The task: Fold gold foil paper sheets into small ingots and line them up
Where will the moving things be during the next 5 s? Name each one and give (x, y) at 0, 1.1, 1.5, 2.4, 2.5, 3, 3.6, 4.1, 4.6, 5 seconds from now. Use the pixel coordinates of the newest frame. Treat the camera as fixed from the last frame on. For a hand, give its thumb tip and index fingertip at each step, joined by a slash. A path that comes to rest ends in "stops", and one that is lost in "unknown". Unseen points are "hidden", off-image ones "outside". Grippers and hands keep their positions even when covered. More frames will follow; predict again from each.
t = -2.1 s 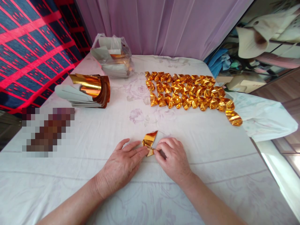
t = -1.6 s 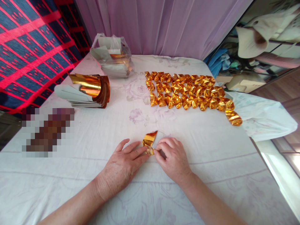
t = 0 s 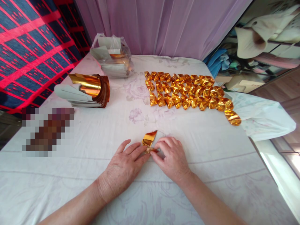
left hand: (143, 160)/(150, 154) (142, 159)/(150, 153) (142, 160)/(152, 154) (142, 162)/(148, 158) (142, 162)/(148, 158) (144, 162)/(148, 158) (143, 162)/(147, 159) (142, 162)/(147, 158) stops
right hand: (153, 150)/(155, 151) (160, 148)/(156, 152) (160, 148)/(156, 152) (160, 149)/(156, 152) (160, 149)/(155, 152) (155, 152)/(155, 152) (157, 149)/(155, 151) (162, 149)/(155, 151) (169, 143)/(163, 139) (169, 143)/(162, 139)

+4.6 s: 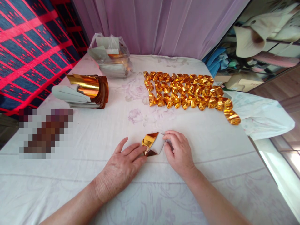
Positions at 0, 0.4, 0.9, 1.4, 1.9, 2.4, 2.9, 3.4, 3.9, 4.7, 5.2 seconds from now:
gold foil paper sheet: (152, 144) (153, 144) (152, 143) (150, 141) (148, 141) (147, 143) (147, 142) (146, 140) stops
left hand: (142, 162)/(146, 159) (142, 160)/(144, 158) (141, 158)/(145, 154) (138, 153)/(141, 147) (141, 155)/(142, 143) (138, 152)/(142, 148) (134, 150)/(141, 147) (139, 156)/(145, 149) (145, 166)/(150, 154) (146, 166)/(152, 151) (146, 168)/(152, 150)
right hand: (168, 143)/(163, 139) (168, 143)/(162, 139) (167, 142)/(162, 140) (168, 143)/(161, 141) (164, 149)/(154, 149) (161, 152)/(150, 153) (160, 150)/(153, 150) (156, 152)/(151, 152) (156, 151)/(153, 152) (156, 148)/(155, 150) (156, 148)/(156, 150)

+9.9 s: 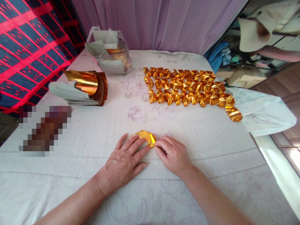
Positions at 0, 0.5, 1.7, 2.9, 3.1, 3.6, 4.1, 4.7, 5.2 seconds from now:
right hand: (156, 145)/(155, 147) (156, 145)/(154, 147) (153, 145)/(156, 149) (154, 145)/(156, 147) (154, 146)/(155, 146) (153, 146)/(156, 146) (153, 147)/(156, 145) (151, 148)/(154, 145) (155, 150)/(155, 146)

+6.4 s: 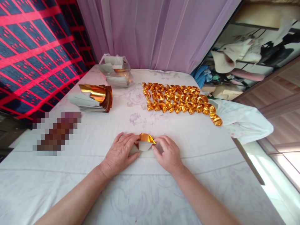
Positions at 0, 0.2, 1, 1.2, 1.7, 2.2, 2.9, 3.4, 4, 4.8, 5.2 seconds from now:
left hand: (136, 151)/(140, 138) (135, 149)/(139, 139) (136, 145)/(139, 144) (137, 145)/(139, 143) (138, 144)/(140, 142) (138, 141)/(139, 141) (137, 140)/(138, 141) (138, 137)/(135, 141) (140, 137)/(134, 141) (138, 136)/(137, 137) (140, 137)/(143, 135)
right hand: (155, 145)/(154, 142) (155, 147)/(151, 143) (155, 144)/(153, 134) (156, 143)/(156, 135) (153, 144)/(150, 136) (152, 145)/(148, 135) (155, 140)/(151, 140) (154, 138)/(153, 141) (155, 138)/(154, 142) (157, 138)/(152, 136) (156, 141)/(148, 135)

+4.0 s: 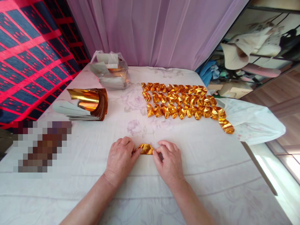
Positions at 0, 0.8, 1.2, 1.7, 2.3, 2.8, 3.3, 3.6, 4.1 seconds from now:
left hand: (139, 148)/(132, 154) (137, 148)/(136, 149) (139, 149)/(143, 146) (137, 149)/(143, 146) (137, 149)/(142, 145) (137, 149)/(143, 145) (137, 149)/(143, 145) (137, 149)/(143, 145) (134, 153)/(140, 148)
right hand: (156, 150)/(156, 154) (159, 150)/(153, 147) (158, 153)/(148, 145) (160, 153)/(151, 146) (148, 164)/(145, 151) (156, 163)/(153, 152) (151, 160)/(152, 144) (149, 159)/(151, 143) (151, 159)/(152, 144)

